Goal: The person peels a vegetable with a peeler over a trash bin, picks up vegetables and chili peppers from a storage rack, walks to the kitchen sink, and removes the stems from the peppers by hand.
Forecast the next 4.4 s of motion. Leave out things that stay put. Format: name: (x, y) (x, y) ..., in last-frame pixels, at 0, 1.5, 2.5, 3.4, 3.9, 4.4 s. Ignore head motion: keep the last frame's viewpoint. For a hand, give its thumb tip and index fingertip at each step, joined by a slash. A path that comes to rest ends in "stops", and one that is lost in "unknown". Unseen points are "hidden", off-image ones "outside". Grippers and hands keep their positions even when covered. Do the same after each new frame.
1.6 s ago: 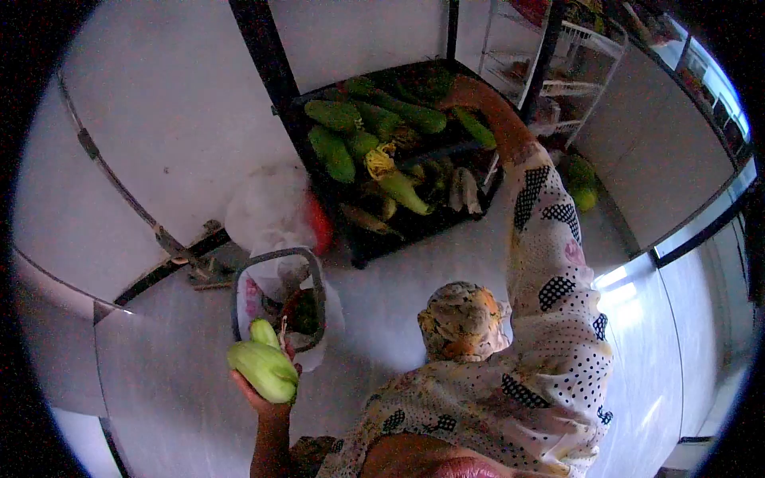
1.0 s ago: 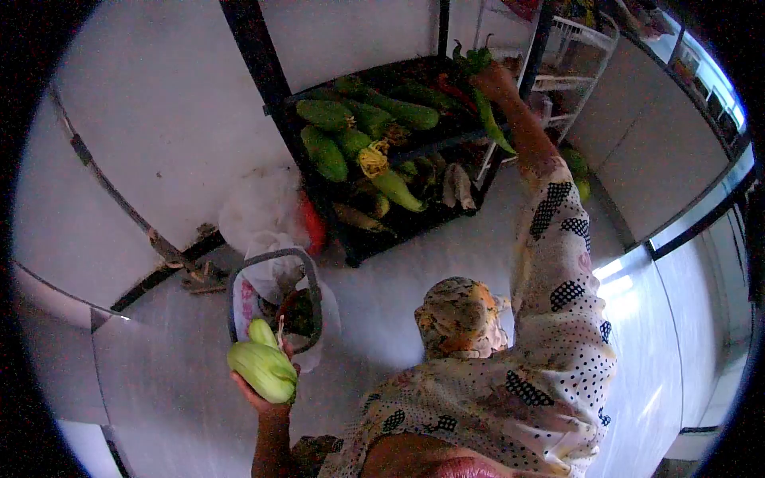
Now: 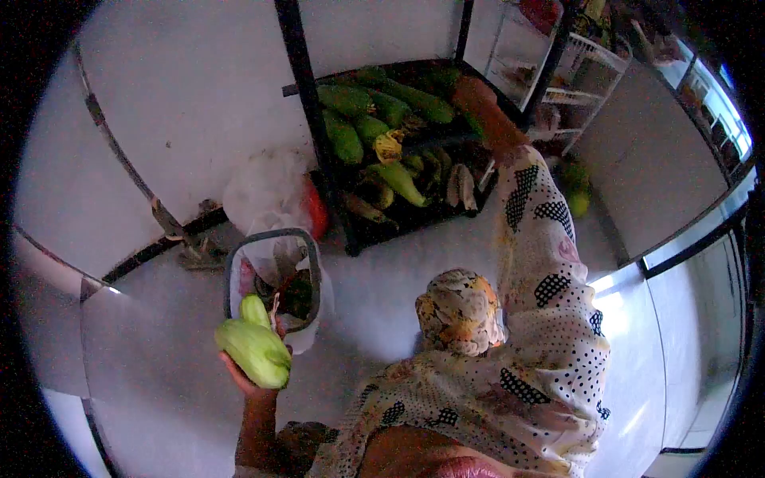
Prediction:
large peeled green squash: (255, 353) (250, 343) (243, 337) (245, 350) (244, 355) (242, 345)
small peeled green squash: (253, 311) (246, 304) (243, 294) (242, 309) (241, 313) (237, 302)
metal vegetable peeler: (275, 311) (267, 304) (264, 296) (262, 309) (263, 311) (257, 302)
long light-green chili pepper: (475, 124) (492, 124) (491, 199) (514, 112) (512, 114) (433, 246)
curved green chili pepper: hidden (460, 66) (502, 90) hidden hidden (390, 111)
red chili pepper: (461, 91) (461, 91) (461, 91) (461, 91) (438, 106) (388, 140)
left hand: (213, 354)/(244, 319) (212, 345)/(242, 313) (205, 334)/(240, 302) (208, 352)/(234, 320) (205, 358)/(229, 323) (204, 344)/(238, 309)
right hand: (455, 98)/(460, 87) (479, 75)/(493, 73) (504, 125)/(494, 122) (517, 62)/(501, 51) (493, 69)/(497, 63) (404, 184)/(400, 155)

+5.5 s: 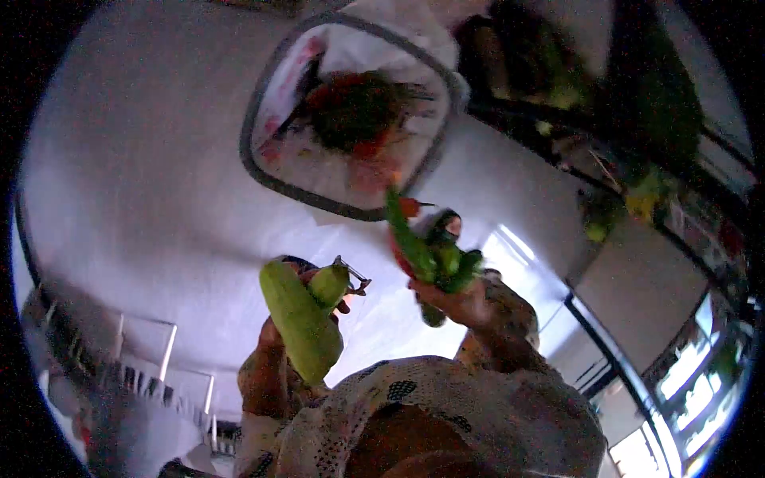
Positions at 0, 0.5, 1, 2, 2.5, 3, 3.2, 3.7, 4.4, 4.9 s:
large peeled green squash: (301, 323) outside hidden hidden hidden hidden hidden hidden (704, 404) (718, 369)
small peeled green squash: (327, 284) outside hidden hidden hidden hidden hidden hidden (708, 400) (720, 366)
metal vegetable peeler: (351, 280) outside outside hidden hidden hidden hidden hidden (699, 392) hidden
long light-green chili pepper: (432, 310) (478, 443) (475, 472) outside outside outside outside outside (675, 428) (699, 390)
slim green chili pepper: hidden hidden hidden hidden hidden hidden hidden outside (683, 417) (705, 380)
curved green chili pepper: (408, 239) (492, 383) (512, 459) outside outside outside outside outside (690, 410) (710, 374)
short dark-green chili pepper: (464, 270) (517, 390) (505, 469) outside outside outside outside outside (679, 422) (702, 384)
red chili pepper: (400, 249) hidden hidden outside outside outside outside outside (689, 406) (709, 368)
left hand: (291, 303)/(320, 290) outside/(396, 473) unknown
right hand: (414, 289)/(417, 267) (485, 404)/(482, 391) (495, 466)/(504, 457) outside (186, 440)/(190, 440) outside outside outside (685, 419)/(686, 411) (708, 380)/(708, 375)

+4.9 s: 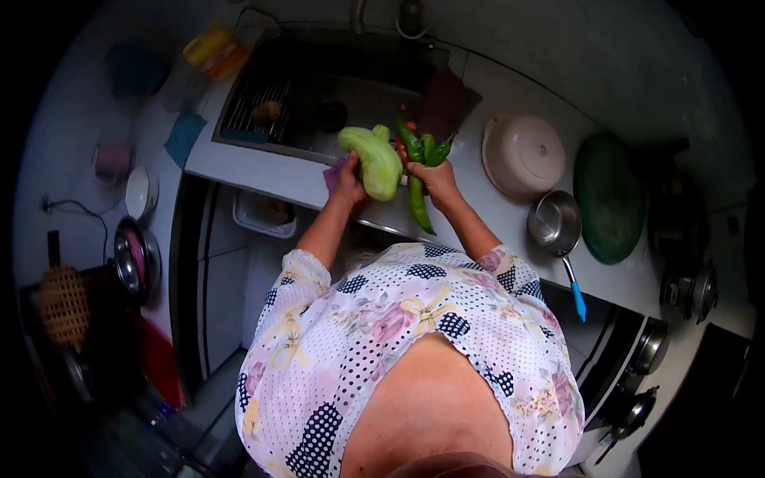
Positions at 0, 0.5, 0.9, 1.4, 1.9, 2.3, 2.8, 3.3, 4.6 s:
large peeled green squash: (375, 160) (370, 113) (374, 124) stops
small peeled green squash: (380, 133) (373, 121) (370, 116) (397, 106) stops
metal vegetable peeler: hidden hidden hidden (353, 129) (357, 145) (348, 129) (341, 90) outside hidden
long light-green chili pepper: (418, 203) (419, 179) (413, 195) (412, 187) (416, 191) (417, 186) (430, 177) (428, 170) (440, 151)
slim green chili pepper: (428, 147) (382, 50) (373, 61) (363, 53) (381, 56) (401, 55) (431, 72) (440, 112) (499, 110)
curved green chili pepper: (410, 141) (444, 128) (442, 144) (439, 133) (449, 142) (451, 140) (459, 130) (436, 123) (479, 94)
short dark-green chili pepper: (439, 153) (463, 153) (460, 172) (458, 162) (465, 173) (466, 170) (473, 158) (457, 145) (493, 132)
red chili pepper: (402, 152) (435, 140) (434, 158) (431, 147) (443, 159) (442, 154) (447, 138) (428, 129) (464, 98)
left hand: (353, 151)/(373, 144) (367, 106)/(376, 111) (371, 143)/(368, 140) (349, 134)/(354, 132) (350, 141)/(345, 136) (360, 142)/(360, 139) (351, 136)/(350, 131) (323, 27)/(318, 9) (435, 141)/(441, 114)
right hand: (410, 166)/(410, 155) (430, 147)/(438, 142) (424, 165)/(434, 160) (423, 155)/(432, 150) (431, 164)/(442, 159) (432, 159)/(442, 156) (442, 151)/(451, 144) (429, 149)/(432, 140) (460, 119)/(466, 107)

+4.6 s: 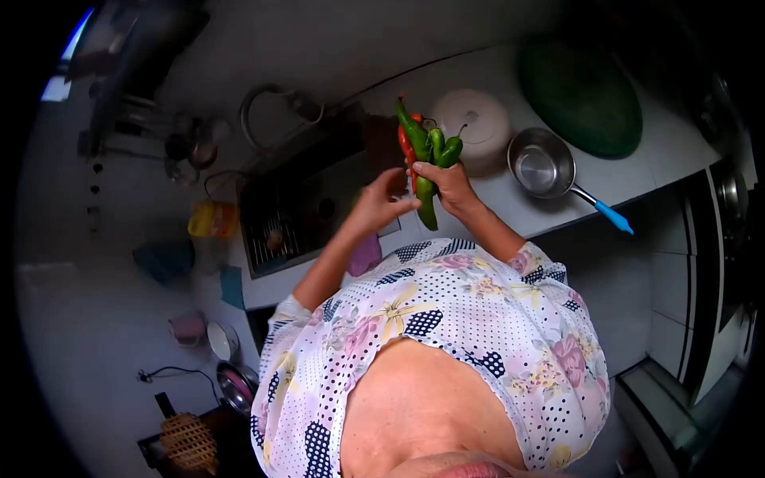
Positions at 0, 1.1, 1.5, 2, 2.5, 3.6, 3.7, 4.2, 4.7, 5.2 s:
long light-green chili pepper: (426, 203) (429, 212) (400, 219) (397, 224) (382, 223) (351, 230) (355, 230) (357, 212) (350, 216) (336, 222)
slim green chili pepper: (436, 143) (467, 182) (417, 184) (417, 184) hidden (369, 221) (368, 219) (361, 208) (354, 198) (341, 212)
curved green chili pepper: (415, 131) (471, 168) (460, 172) (442, 178) (426, 164) stops
short dark-green chili pepper: (451, 152) (501, 180) (490, 162) (455, 167) (435, 171) stops
red chili pepper: (406, 146) (472, 198) (467, 192) (459, 195) (468, 178) stops
left hand: (416, 198)/(402, 171) (427, 214)/(428, 206) (398, 210)/(400, 207) (400, 215)/(399, 211) (392, 224)/(389, 214) (368, 238)/(361, 220) (369, 238)/(359, 222) (375, 212)/(358, 201) (367, 206)/(356, 201) (350, 215)/(341, 209)
right hand: (418, 165)/(415, 150) (482, 190)/(486, 186) (479, 180)/(488, 174) (459, 181)/(458, 166) (394, 213)/(387, 203) (359, 219)/(369, 223) (366, 220)/(375, 218) (351, 142)/(349, 154) (354, 142)/(350, 147) (352, 185)/(346, 180)

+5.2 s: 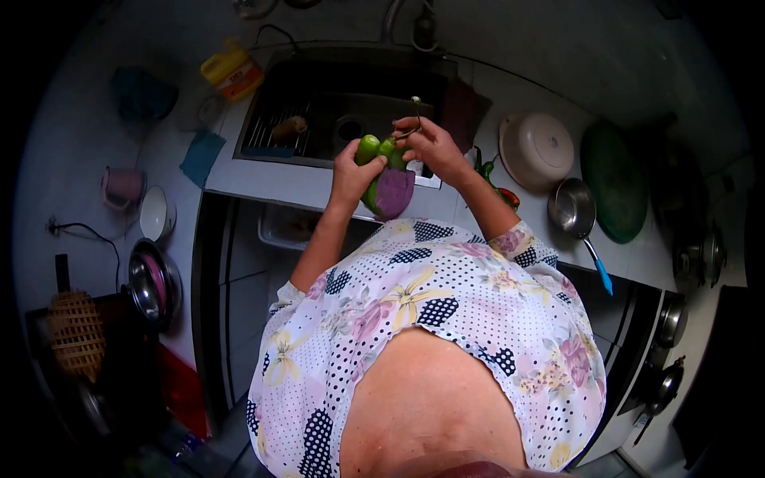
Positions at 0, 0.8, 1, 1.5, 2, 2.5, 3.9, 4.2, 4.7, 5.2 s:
long light-green chili pepper: (366, 157) (380, 176) (388, 181) (333, 233) (311, 274) (316, 260) (313, 191) (283, 203) (236, 261) (235, 316)
slim green chili pepper: (384, 153) (382, 208) (392, 213) (343, 234) (312, 266) (332, 250) hidden hidden hidden (221, 310)
curved green chili pepper: (478, 159) (478, 159) (478, 159) (478, 159) (478, 159) (478, 159) (320, 163) (269, 183) (199, 259) (171, 317)
left hand: (383, 159)/(377, 148) (399, 188)/(390, 168) (408, 193)/(400, 174) (335, 217)/(332, 209) (294, 261)/(296, 250) (310, 243)/(302, 232) (335, 187)/(314, 180) (305, 200)/(286, 192) (247, 255)/(232, 249) (214, 307)/(213, 304)
right hand: (406, 134)/(399, 125) (398, 163)/(401, 169) (410, 163)/(413, 171) (384, 192)/(387, 191) (333, 196)/(331, 186) (439, 220)/(440, 222) (353, 153)/(346, 142) (311, 146)/(305, 145) (233, 184)/(235, 190) (229, 240)/(229, 239)

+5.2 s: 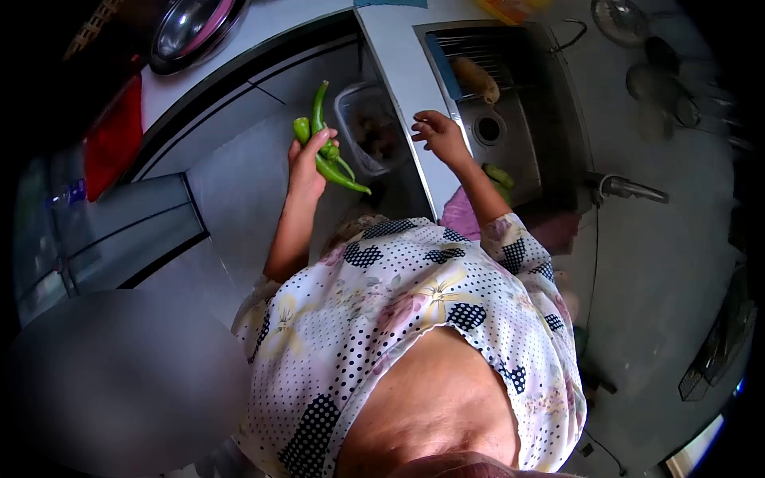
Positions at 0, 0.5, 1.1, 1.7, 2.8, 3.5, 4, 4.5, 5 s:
long light-green chili pepper: (325, 168) (388, 152) (386, 177) (367, 170) (365, 164) (431, 182) (385, 203) (334, 230) (263, 234)
slim green chili pepper: (343, 166) hidden hidden hidden (378, 174) hidden hidden hidden hidden
curved green chili pepper: (319, 114) (400, 114) (404, 127) (376, 119) (364, 121) (440, 121) (397, 145) (337, 161) (249, 177)
short dark-green chili pepper: hidden hidden hidden hidden (509, 230) (469, 149) (424, 188) (358, 201) (253, 200)
left hand: (324, 132)/(324, 125) (406, 131)/(402, 122) (410, 140)/(409, 141) (374, 128)/(381, 132) (378, 134)/(384, 126) (456, 159)/(453, 140) (410, 189)/(403, 158) (351, 212)/(342, 178) (256, 207)/(248, 199)
right hand: (418, 123)/(414, 117) (403, 164)/(407, 162) (402, 181)/(413, 181) (395, 181)/(400, 178) (510, 246)/(519, 245) (451, 188)/(462, 167) (440, 164)/(435, 174) (371, 171)/(380, 190) (287, 145)/(299, 125)

